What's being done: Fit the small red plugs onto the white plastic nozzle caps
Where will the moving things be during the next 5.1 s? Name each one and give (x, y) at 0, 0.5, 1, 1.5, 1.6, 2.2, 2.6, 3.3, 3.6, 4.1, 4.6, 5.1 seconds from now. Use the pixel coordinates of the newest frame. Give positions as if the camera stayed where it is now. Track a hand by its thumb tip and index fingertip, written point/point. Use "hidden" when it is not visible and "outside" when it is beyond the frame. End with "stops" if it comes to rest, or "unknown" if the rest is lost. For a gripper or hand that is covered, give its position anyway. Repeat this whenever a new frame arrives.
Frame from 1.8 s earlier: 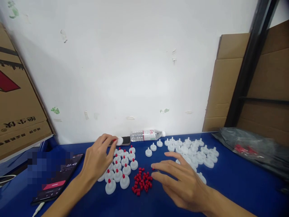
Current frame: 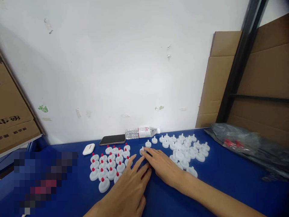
white nozzle cap: (143, 151) (143, 153) (144, 154) (144, 157) (145, 159) (142, 166) (144, 169) (144, 183) (144, 184) (145, 175) (111, 144) (99, 146)
small red plug: hidden hidden hidden hidden hidden hidden hidden (143, 195) (144, 197) (148, 185) (107, 143) hidden
left hand: (152, 198)/(156, 169) (157, 201)/(159, 192) (165, 214)/(160, 208) (159, 200)/(162, 203) (152, 193)/(158, 197) (134, 169)/(146, 161) (137, 170)/(147, 169) (150, 208)/(155, 198) (147, 207)/(148, 185) (148, 189)/(147, 161) (112, 142)/(118, 139) (103, 145)/(105, 145)
right hand: (158, 162)/(141, 152) (160, 163)/(142, 152) (162, 167)/(142, 154) (156, 170)/(142, 157) (151, 170)/(142, 160) (146, 174)/(143, 174) (149, 174)/(147, 177) (152, 200)/(152, 206) (153, 202)/(154, 208) (155, 188)/(153, 193) (154, 162)/(149, 160) (149, 162)/(148, 161)

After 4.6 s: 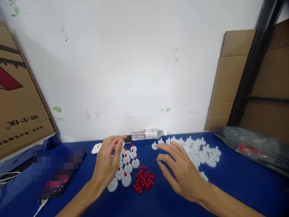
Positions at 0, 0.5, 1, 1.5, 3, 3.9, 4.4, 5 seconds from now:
white nozzle cap: (121, 144) (108, 146) (108, 150) hidden (109, 151) stops
white nozzle cap: (154, 146) (154, 146) (154, 146) (153, 147) (157, 161) (153, 170) (154, 171) (156, 180)
small red plug: (116, 143) hidden hidden hidden (108, 146) stops
left hand: (122, 142)/(126, 139) (111, 145)/(113, 145) (111, 146)/(112, 147) (113, 139)/(115, 135) (137, 165)/(141, 165) (142, 167)/(152, 166) (144, 169)/(153, 166) (146, 176)/(147, 190)
right hand: (164, 164)/(158, 162) (157, 164)/(156, 162) (154, 165)/(150, 156) (153, 166)/(149, 154) (156, 166)/(155, 166) (156, 174)/(156, 177) (158, 175)/(161, 180) (160, 189)/(160, 190)

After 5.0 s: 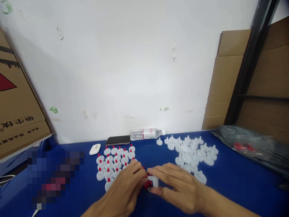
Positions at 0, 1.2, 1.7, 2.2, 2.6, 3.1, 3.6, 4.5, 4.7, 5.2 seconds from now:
white nozzle cap: (153, 181) (159, 166) (155, 160) (147, 142) stops
white nozzle cap: (159, 142) (159, 142) (159, 142) (159, 142) (158, 142) (155, 159) (155, 176) (154, 184) (154, 187) (154, 184)
small red plug: (146, 178) hidden (155, 156) (147, 138) stops
small red plug: hidden hidden hidden hidden hidden (145, 165) (149, 174) (153, 195) (152, 198) (154, 195)
left hand: (144, 177)/(145, 190) (139, 173)/(141, 176) (139, 173)/(141, 177) (137, 169)/(139, 172) (134, 163)/(137, 166) (142, 166)/(144, 169) (148, 174)/(151, 177) (156, 206)/(157, 169) (156, 210)/(156, 171) (156, 205)/(155, 169)
right hand: (157, 189)/(157, 191) (159, 172)/(161, 171) (156, 170)/(158, 166) (158, 154)/(158, 147) (151, 144)/(155, 140) (158, 170)/(152, 167) (154, 182)/(152, 182) (157, 199)/(152, 200) (158, 204)/(153, 203) (161, 202)/(153, 199)

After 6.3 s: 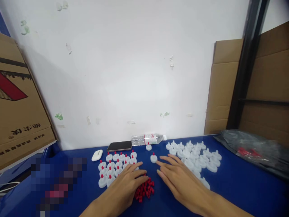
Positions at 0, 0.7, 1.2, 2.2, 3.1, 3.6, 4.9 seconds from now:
white nozzle cap: (154, 159) (149, 152) stops
white nozzle cap: hidden hidden (170, 168) (159, 177) (157, 193) (157, 184) (152, 158)
small red plug: (154, 154) (149, 148) stops
small red plug: hidden hidden hidden (151, 177) (151, 179) (151, 180) (152, 153)
left hand: (129, 183)/(151, 179) (136, 176)/(144, 179) (140, 177)/(144, 179) (149, 177)/(154, 177) outside/(166, 195) (153, 186)/(152, 183) (113, 194)/(118, 194)
right hand: (161, 171)/(159, 175) (177, 158)/(177, 160) (170, 168)/(168, 166) (161, 183)/(150, 169) (164, 207)/(155, 204) (161, 194)/(151, 188) (165, 168)/(169, 174)

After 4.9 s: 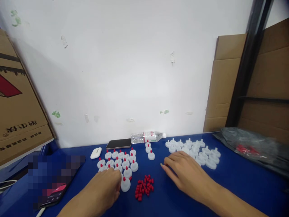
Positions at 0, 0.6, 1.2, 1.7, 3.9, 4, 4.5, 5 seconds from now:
white nozzle cap: hidden (167, 158) (163, 173) (160, 172) (156, 202) (157, 183) (161, 172) (156, 169)
small red plug: hidden hidden hidden hidden (157, 212) (156, 189) (156, 174) (156, 164)
left hand: (111, 192)/(117, 192) (113, 194)/(120, 196) (143, 172)/(146, 173) (148, 177)/(153, 178) outside/(154, 203) (153, 196)/(153, 181) (132, 176)/(131, 178) (129, 180)/(129, 180)
right hand: (164, 165)/(168, 171) (166, 162)/(161, 156) (163, 175)/(161, 176) (163, 178)/(150, 165) (165, 210)/(166, 216) (169, 189)/(160, 195) (161, 175)/(161, 173) (161, 167)/(167, 172)

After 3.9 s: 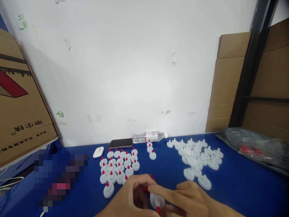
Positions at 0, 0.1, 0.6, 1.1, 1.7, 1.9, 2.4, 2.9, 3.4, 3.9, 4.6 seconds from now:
white nozzle cap: (157, 200) (158, 182) (162, 171) (158, 168) stops
white nozzle cap: hidden hidden hidden hidden hidden (172, 157) (170, 162) (159, 168) (158, 183) (156, 196) (161, 180)
small red plug: (158, 210) (157, 188) (157, 173) (158, 163) stops
small red plug: hidden hidden hidden hidden hidden hidden hidden (146, 168) (153, 183) (155, 202) (155, 180)
left hand: outside/(156, 202) (154, 195)/(154, 180) (134, 175)/(133, 176) (130, 179)/(131, 179) (132, 180)/(137, 181) (136, 177)/(140, 181) (139, 171)/(144, 173) (144, 168)/(145, 168) (155, 185)/(154, 186) (163, 214)/(171, 195) (139, 170)/(145, 170)
right hand: (166, 208)/(167, 215) (170, 188)/(161, 194) (162, 175)/(162, 172) (163, 166)/(168, 171) (173, 154)/(173, 153) (170, 158)/(167, 156) (169, 166)/(165, 163) (170, 169)/(153, 169) (159, 185)/(154, 187) (159, 205)/(156, 207) (164, 183)/(158, 188)

